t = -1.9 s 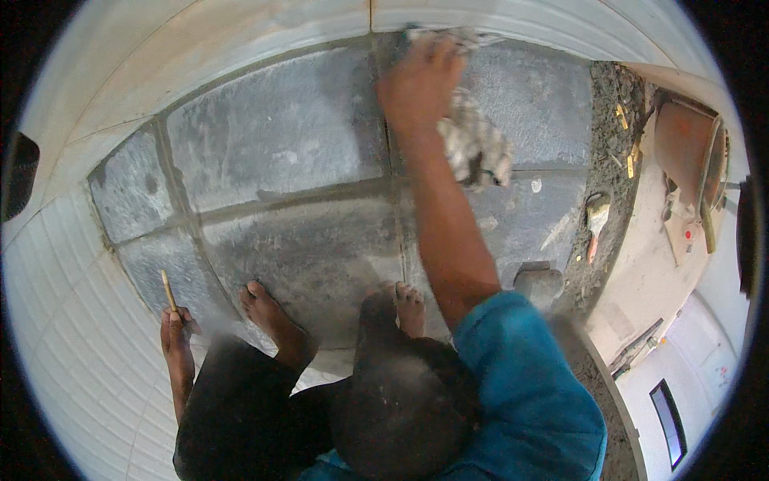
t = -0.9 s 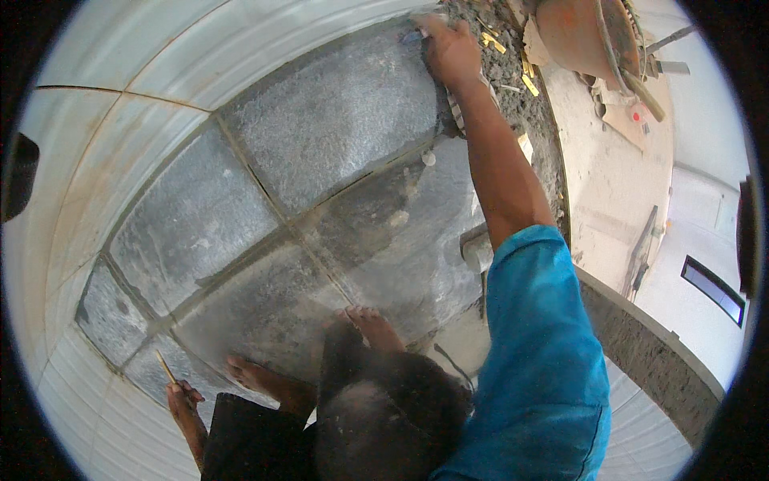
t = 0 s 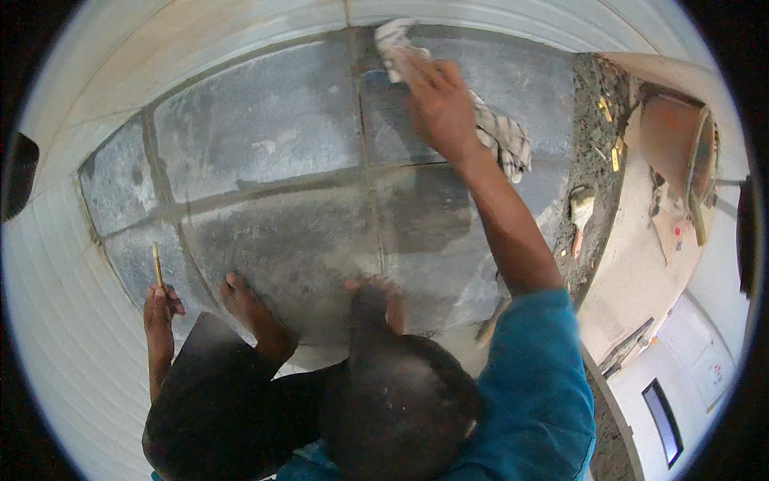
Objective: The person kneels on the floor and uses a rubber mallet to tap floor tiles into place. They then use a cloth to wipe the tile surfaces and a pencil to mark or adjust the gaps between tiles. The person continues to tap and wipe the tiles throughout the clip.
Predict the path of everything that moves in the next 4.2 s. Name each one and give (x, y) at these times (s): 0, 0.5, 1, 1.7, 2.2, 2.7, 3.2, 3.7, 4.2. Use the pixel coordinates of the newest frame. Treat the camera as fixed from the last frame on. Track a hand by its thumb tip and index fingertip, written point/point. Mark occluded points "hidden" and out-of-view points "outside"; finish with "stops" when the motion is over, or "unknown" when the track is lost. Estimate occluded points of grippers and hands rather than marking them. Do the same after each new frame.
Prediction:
striped cloth rag: (495, 130) (464, 107) (453, 198) (480, 228) (504, 234) (493, 241) (501, 235) (421, 226) (418, 232)
thin yellow pencil-like stick: (157, 267) (159, 281) (159, 274) (161, 260) (154, 239) (152, 244) (154, 252) (151, 254) (153, 247)
left hand: (156, 290)/(169, 296) (159, 297)/(173, 304) (157, 289)/(171, 296) (156, 273)/(165, 278) (153, 256)/(157, 257) (147, 258)/(155, 259) (148, 266)/(162, 272) stops
right hand: (417, 87)/(399, 55) (369, 78)/(352, 48) (388, 191)/(363, 165) (417, 204)/(411, 175) (526, 179)/(530, 155) (523, 174)/(536, 156) (456, 180)/(469, 157) (356, 207)/(341, 182) (346, 223)/(331, 201)

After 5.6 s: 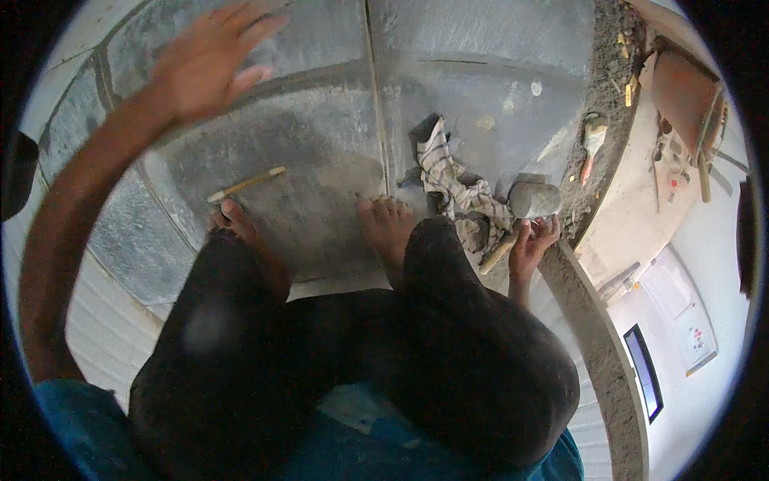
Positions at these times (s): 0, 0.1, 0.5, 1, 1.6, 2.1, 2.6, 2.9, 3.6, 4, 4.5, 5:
rubber mallet with wooden handle: (533, 202) (533, 202) (586, 137) (519, 166) (512, 175) (516, 187) stops
metal trowel with wooden handle: (704, 178) (704, 178) (704, 178) (704, 178) (704, 178) hidden hidden hidden hidden hidden (701, 173) (689, 173)
left hand: (255, 65)/(272, 21) (287, 40)/outside (437, 4)/outside (436, 6)/outside (316, 56)/(310, 46) outside outside outside (354, 11)/outside (359, 28)/outside (372, 37)/outside (582, 73)/(573, 43)
right hand: (523, 223)/(551, 216) (521, 222)/(550, 213) (576, 174)/(583, 164) (522, 194)/(512, 192) (508, 235)/(517, 234) (434, 235)/(435, 236) (348, 310)/(345, 315) (293, 309)/(289, 310) (469, 282)/(475, 281) (690, 215)/(710, 211) (692, 176)/(695, 177) (670, 178)/(681, 179)

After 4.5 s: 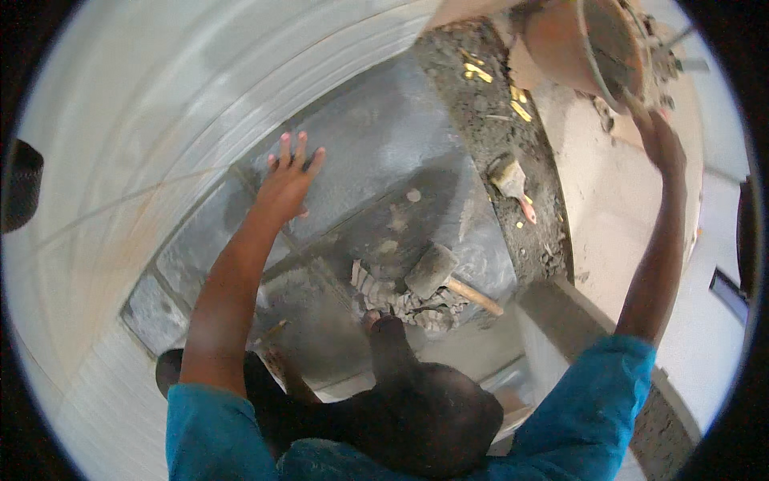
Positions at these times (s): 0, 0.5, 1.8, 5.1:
metal trowel with wooden handle: (634, 106) (618, 123) (622, 150) (360, 230)
left hand: (299, 213)/(321, 152) (438, 144)/(425, 117) (567, 30)/(557, 37) (278, 166)/(255, 136)
right hand: (636, 113)/(645, 108) (614, 140)/(629, 128) (615, 129)/(599, 119) (450, 235)/(455, 216)

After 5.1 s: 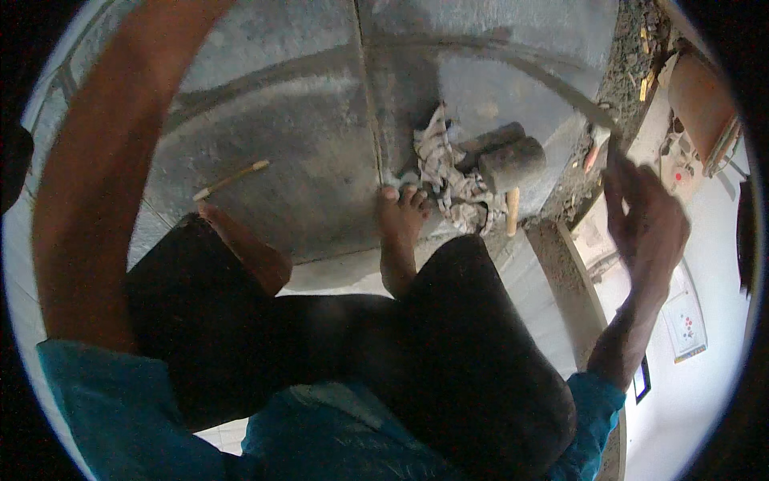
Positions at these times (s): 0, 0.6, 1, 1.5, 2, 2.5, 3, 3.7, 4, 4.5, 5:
metal trowel with wooden handle: (589, 108) (414, 127) (446, 157) (453, 124) hidden outside hidden (667, 145) (650, 137) (636, 125) (593, 176)
right hand: (608, 170)/(613, 153) (509, 180)/(512, 159) (493, 200)/(501, 183) (496, 179)/(507, 169) outside outside outside (617, 168)/(610, 168) (620, 166)/(611, 163) (609, 147)/(603, 146) (522, 196)/(539, 175)

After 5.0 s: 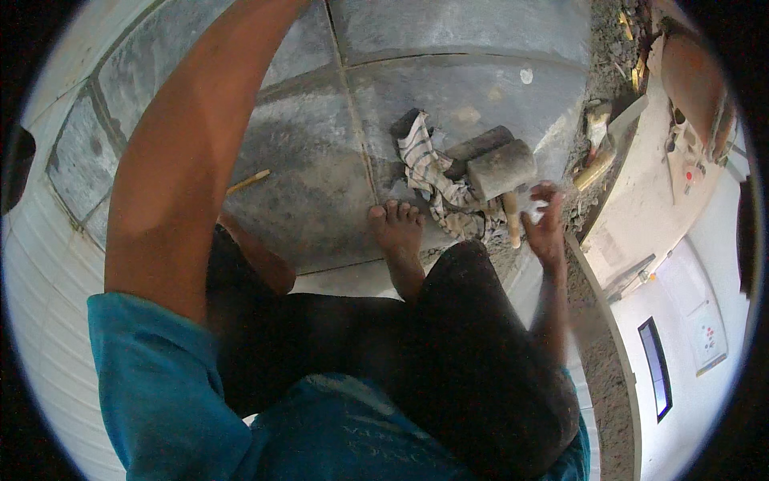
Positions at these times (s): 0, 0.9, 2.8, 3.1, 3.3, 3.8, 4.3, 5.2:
rubber mallet with wooden handle: (502, 171) hidden hidden hidden (374, 39) (348, 95) (326, 150) (292, 115)
right hand: (523, 206)/(537, 183) outside (353, 239)/(342, 200) (407, 90)/(399, 51) (432, 2)/outside outside (397, 165)/(380, 129) (376, 96)/(357, 67)

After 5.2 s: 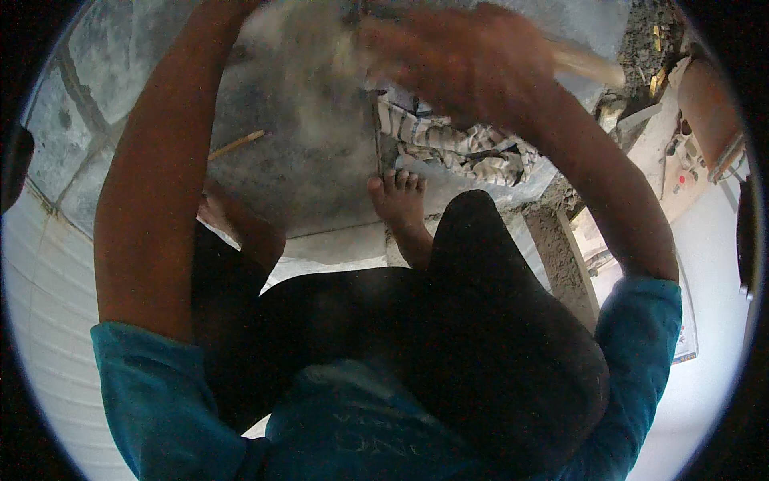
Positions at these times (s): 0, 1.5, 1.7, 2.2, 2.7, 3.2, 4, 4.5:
striped cloth rag: (457, 142) (476, 120) (472, 107) (510, 144) (456, 149) (513, 138) (571, 147) (573, 166)
rubber mallet with wooden handle: (306, 72) (381, 182) stops
right hand: (404, 58)/(382, 23) (424, 130)/(388, 98) (377, 97)/(332, 67) (430, 68)/(417, 25) (435, 68)/(433, 31) (441, 63)/(420, 24) (588, 92)/(588, 65) (605, 45)/(639, 36)

